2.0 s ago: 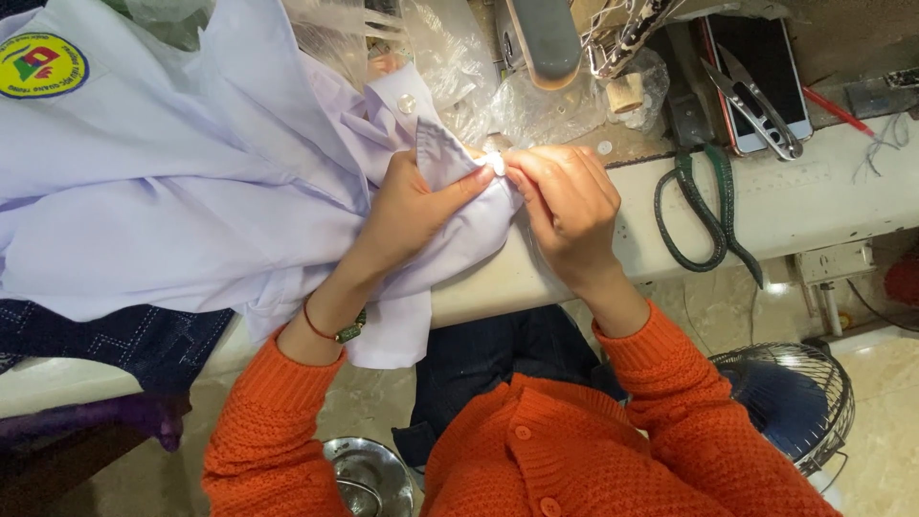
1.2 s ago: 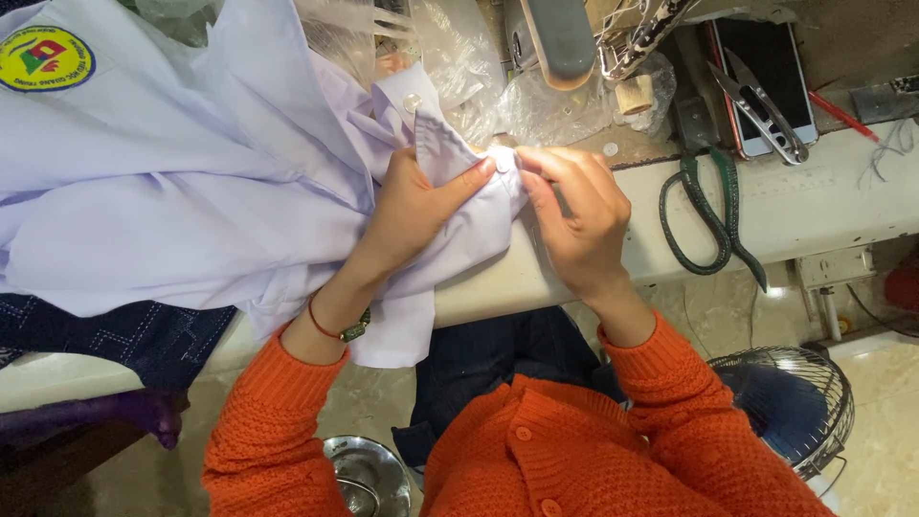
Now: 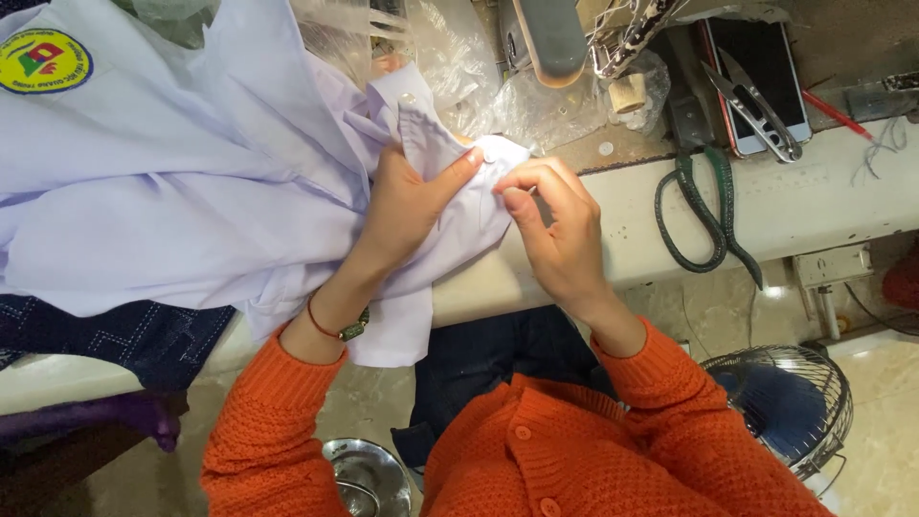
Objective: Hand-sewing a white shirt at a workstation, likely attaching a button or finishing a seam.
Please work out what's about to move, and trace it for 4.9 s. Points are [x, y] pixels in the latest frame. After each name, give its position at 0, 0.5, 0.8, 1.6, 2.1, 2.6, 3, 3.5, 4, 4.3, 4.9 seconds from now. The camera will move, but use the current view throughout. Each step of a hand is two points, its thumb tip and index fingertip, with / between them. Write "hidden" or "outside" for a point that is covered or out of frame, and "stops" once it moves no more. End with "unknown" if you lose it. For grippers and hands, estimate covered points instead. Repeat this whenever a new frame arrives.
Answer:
left hand: [487, 157]/[466, 137] [480, 162]/[466, 148] [486, 163]/[469, 148] [480, 167]/[468, 148] [481, 162]/[468, 143] [471, 173]/[460, 154] [485, 187]/[470, 167] [484, 185]/[472, 183] [488, 183]/[474, 195] [486, 184]/[473, 197] [486, 184]/[472, 177]
right hand: [505, 187]/[501, 193] [491, 189]/[495, 193] [483, 194]/[509, 194] [480, 189]/[487, 180] [498, 182]/[493, 185] [484, 190]/[498, 191] [482, 193]/[495, 192] [477, 194]/[491, 193] stops

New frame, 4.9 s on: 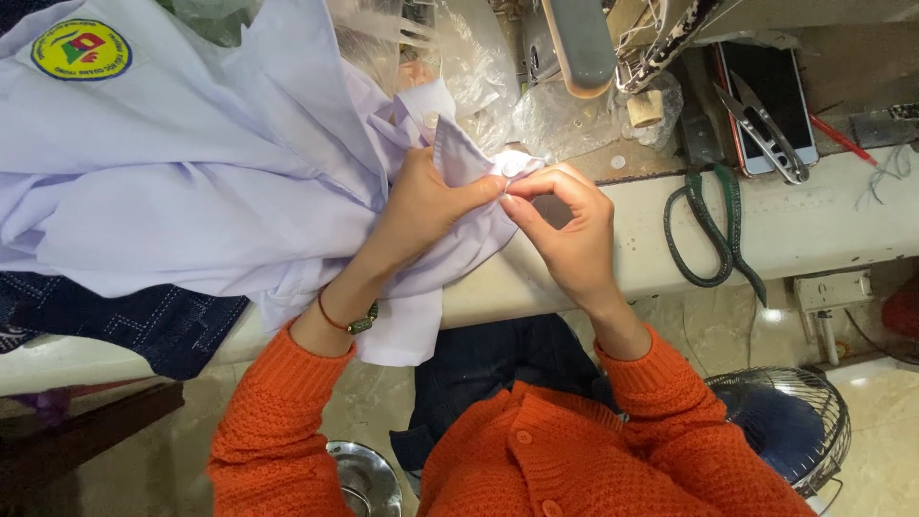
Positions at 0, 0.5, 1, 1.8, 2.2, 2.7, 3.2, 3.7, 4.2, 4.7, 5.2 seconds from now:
left hand: [503, 190]/[488, 183] [504, 187]/[488, 171] [508, 186]/[492, 168] [503, 189]/[487, 173] [513, 183]/[497, 167] [511, 185]/[495, 170] [514, 173]/[501, 160] [513, 168]/[499, 160] [504, 174]/[488, 169] [513, 175]/[496, 169] [509, 167]/[490, 165]
right hand: [497, 197]/[506, 192] [509, 186]/[509, 187] [514, 184]/[510, 186] [514, 183]/[517, 184] [521, 183]/[523, 182] [529, 182]/[523, 183] [526, 191]/[514, 181] [527, 193]/[513, 181] [523, 189]/[509, 186] [530, 191]/[514, 182] [525, 203]/[525, 200]

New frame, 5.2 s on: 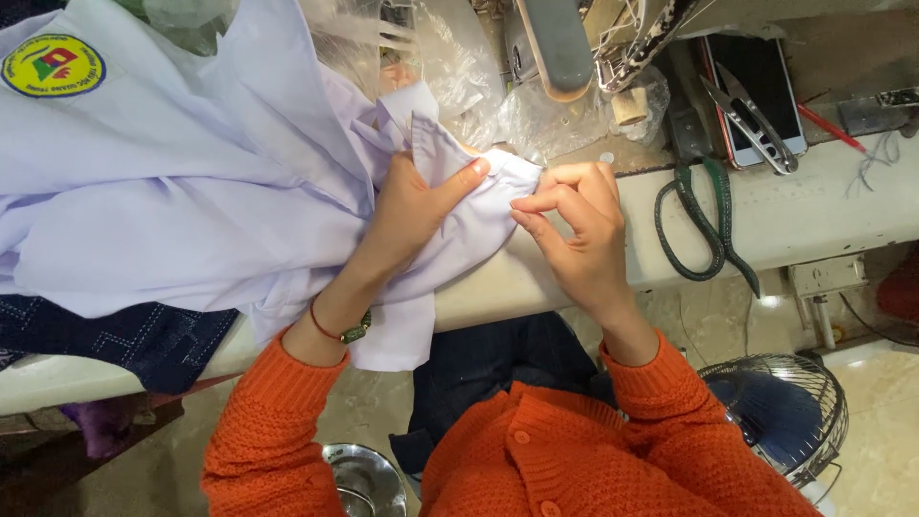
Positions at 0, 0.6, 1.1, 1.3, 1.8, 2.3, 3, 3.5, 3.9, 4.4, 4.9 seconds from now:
left hand: [495, 168]/[477, 167] [504, 163]/[482, 155] [499, 166]/[478, 151] [503, 165]/[475, 150] [501, 170]/[483, 161] [480, 173]/[467, 168] [500, 179]/[484, 167] [487, 199]/[471, 183] [494, 173]/[480, 171] [489, 194]/[469, 188] [495, 178]/[477, 167]
right hand: [512, 205]/[512, 202] [536, 171]/[545, 156] [529, 185]/[514, 178] [526, 184]/[515, 174] [513, 190]/[500, 179] [510, 201]/[488, 199] [528, 195]/[529, 194] [518, 185]/[552, 219] [536, 177]/[551, 197] [555, 196]/[570, 209] [511, 241]/[504, 241]

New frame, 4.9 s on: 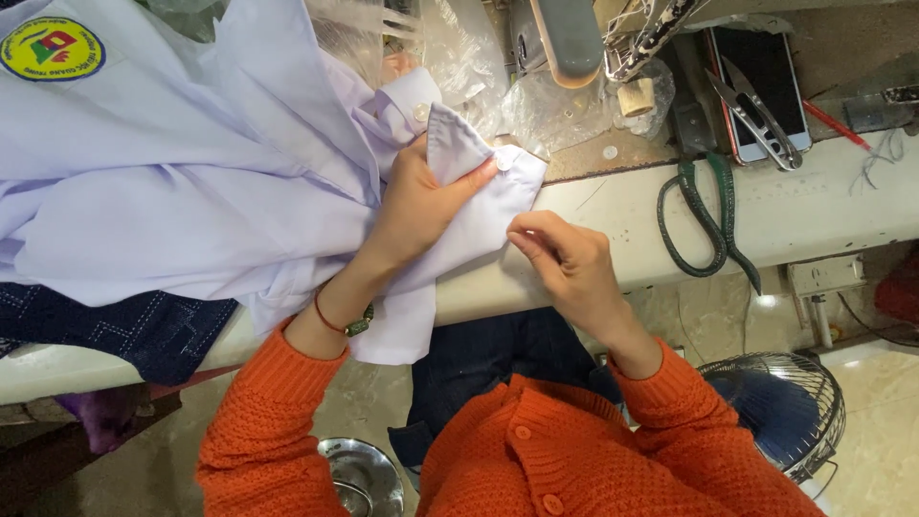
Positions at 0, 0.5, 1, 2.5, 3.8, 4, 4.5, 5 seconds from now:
left hand: [498, 170]/[481, 158] [493, 161]/[482, 151] [503, 158]/[488, 150] [496, 161]/[484, 149] [491, 154]/[485, 164] [497, 160]/[479, 147] [505, 166]/[485, 151] [498, 156]/[488, 145]
right hand: [514, 234]/[506, 234] [483, 247]/[473, 240] [533, 179]/[538, 170] [554, 225]/[553, 231] [654, 239]/[653, 230] [564, 234]/[560, 220] [529, 160]/[523, 159] [524, 176]/[516, 166]

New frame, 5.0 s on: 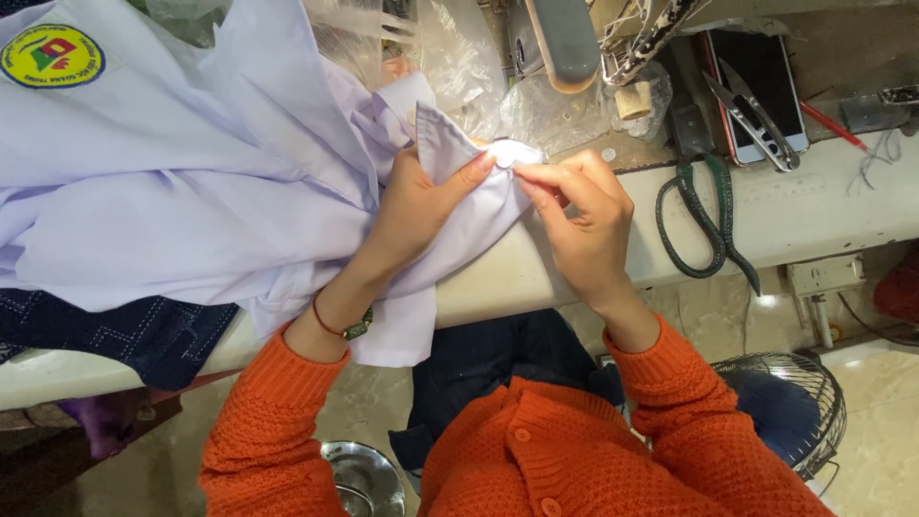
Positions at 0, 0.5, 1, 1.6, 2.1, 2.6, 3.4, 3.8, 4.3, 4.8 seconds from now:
left hand: [498, 159]/[488, 148] [508, 167]/[497, 156] [508, 177]/[489, 158] [501, 174]/[471, 185] [496, 168]/[445, 186] [503, 174]/[449, 195] [500, 192]/[491, 189] [510, 197]/[504, 185] [507, 198]/[501, 187] [523, 220]/[505, 227]
right hand: [524, 179]/[516, 168] [520, 175]/[515, 169] [518, 180]/[523, 163] [723, 179]/[727, 184] [694, 187]/[705, 203] [552, 163]/[542, 168] [538, 174]/[532, 176] [525, 186]/[526, 192] [523, 186]/[524, 189] [559, 198]/[551, 185]

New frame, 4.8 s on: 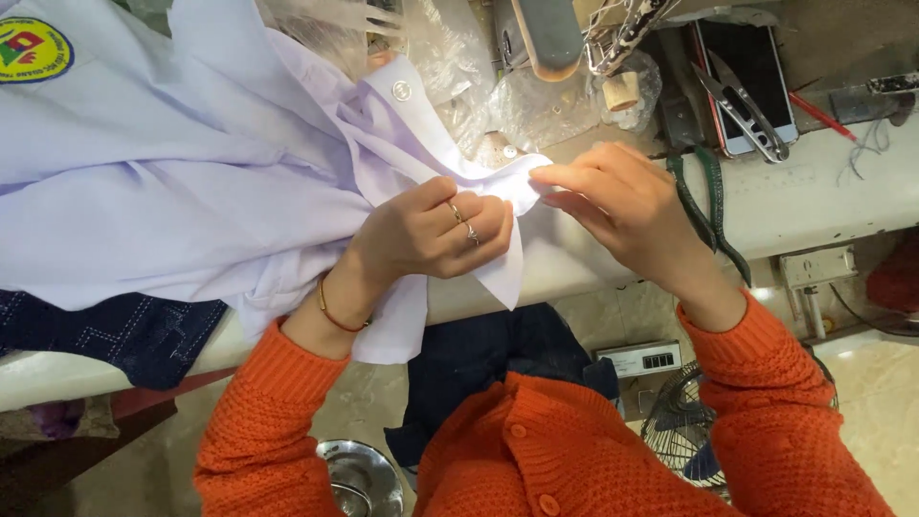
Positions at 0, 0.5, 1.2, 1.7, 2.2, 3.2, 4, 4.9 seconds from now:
metal thread snips: [744, 111] [744, 111] [724, 95] [636, 202] [565, 202] [596, 173] [736, 87] [736, 87]
left hand: [507, 215]/[490, 221] [504, 181]/[514, 181] [508, 195]/[503, 218] [512, 207]/[495, 218] [504, 208]/[497, 221] [491, 184]/[515, 193] [478, 163]/[469, 167] [490, 167]/[479, 164]
right hand: [544, 192]/[535, 179] [546, 177]/[548, 176] [703, 114]/[731, 77] [651, 179]/[633, 194] [552, 213]/[572, 216] [578, 195]/[601, 184] [537, 194]/[536, 159] [519, 146]/[515, 140]

